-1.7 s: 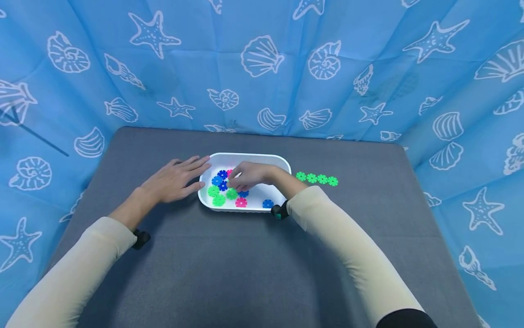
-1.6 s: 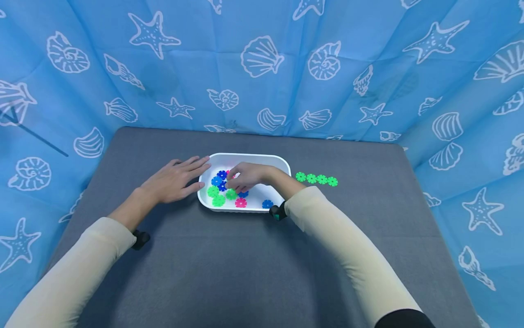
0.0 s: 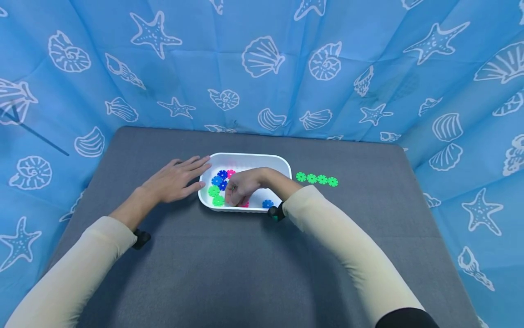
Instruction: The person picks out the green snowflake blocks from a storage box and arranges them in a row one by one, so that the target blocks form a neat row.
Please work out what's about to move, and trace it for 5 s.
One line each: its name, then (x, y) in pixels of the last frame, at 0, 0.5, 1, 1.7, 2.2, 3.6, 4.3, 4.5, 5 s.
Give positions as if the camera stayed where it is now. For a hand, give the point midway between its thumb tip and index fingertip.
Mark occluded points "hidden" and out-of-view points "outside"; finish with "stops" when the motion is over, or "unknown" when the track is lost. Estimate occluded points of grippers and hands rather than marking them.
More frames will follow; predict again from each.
green snowflake block: (234, 204) (236, 204) (245, 199) (288, 184) (322, 179) (344, 182) stops
right hand: (235, 204) (239, 204) (248, 194) (292, 177) (327, 174) (353, 175) (298, 152) (277, 155) (244, 171)

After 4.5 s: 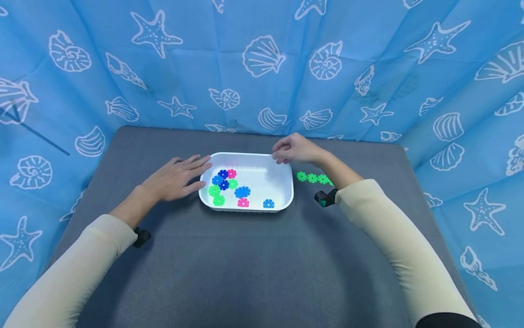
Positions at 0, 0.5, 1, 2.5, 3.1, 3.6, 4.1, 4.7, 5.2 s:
green snowflake block: (232, 184) (232, 184) (232, 187) hidden hidden (239, 204) (260, 200) (309, 188) (343, 182)
right hand: (278, 154) (245, 170) (234, 179) (231, 206) (237, 207) (246, 204) (266, 197) (314, 185) (348, 180)

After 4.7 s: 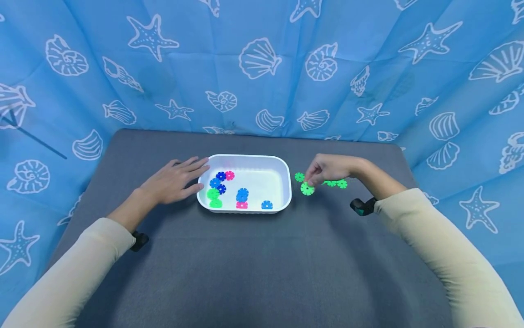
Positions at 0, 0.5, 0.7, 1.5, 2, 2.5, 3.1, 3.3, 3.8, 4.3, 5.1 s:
green snowflake block: (307, 189) (341, 182) (348, 182) (352, 185) stops
right hand: (312, 186) (346, 180) (353, 180) (359, 182) (358, 184) (358, 184) (359, 185) (357, 180) (325, 158) (273, 162) (224, 195)

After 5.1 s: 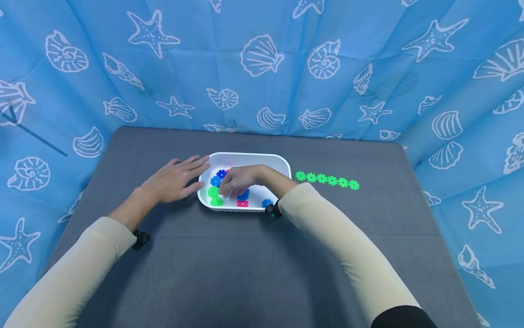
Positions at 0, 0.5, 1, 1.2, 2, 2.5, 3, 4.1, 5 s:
green snowflake block: (216, 201) (215, 202) (211, 202) (210, 201) (229, 201) (262, 185) (313, 173) (365, 184) (365, 185)
right hand: (225, 193) (216, 196) (212, 203) (215, 204) (232, 199) (266, 182) (318, 169) (374, 181) (375, 174)

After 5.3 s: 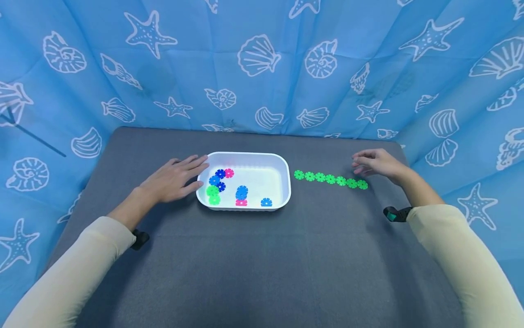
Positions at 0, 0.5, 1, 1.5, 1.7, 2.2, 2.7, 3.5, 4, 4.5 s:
green snowflake block: (214, 200) (214, 200) (214, 200) (214, 200) (214, 200) (214, 202) (217, 203) (221, 204) (232, 201) (265, 187)
right hand: (357, 158) (295, 149) (243, 168) (218, 189) (214, 192) (214, 195) (215, 203) (228, 205) (238, 199) (270, 183)

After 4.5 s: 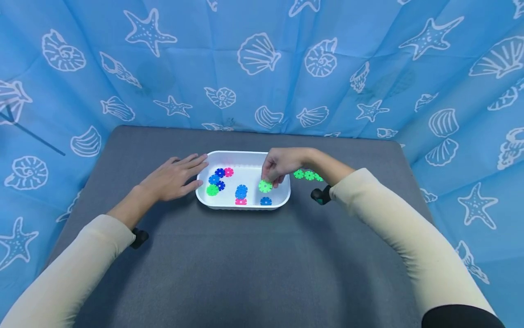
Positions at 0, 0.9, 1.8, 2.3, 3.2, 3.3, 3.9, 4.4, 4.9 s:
green snowflake block: (265, 186) (357, 176) (373, 185) stops
right hand: (270, 182) (362, 171) (381, 180) (360, 155) (248, 159) (239, 163) (217, 182) (214, 187) (215, 191)

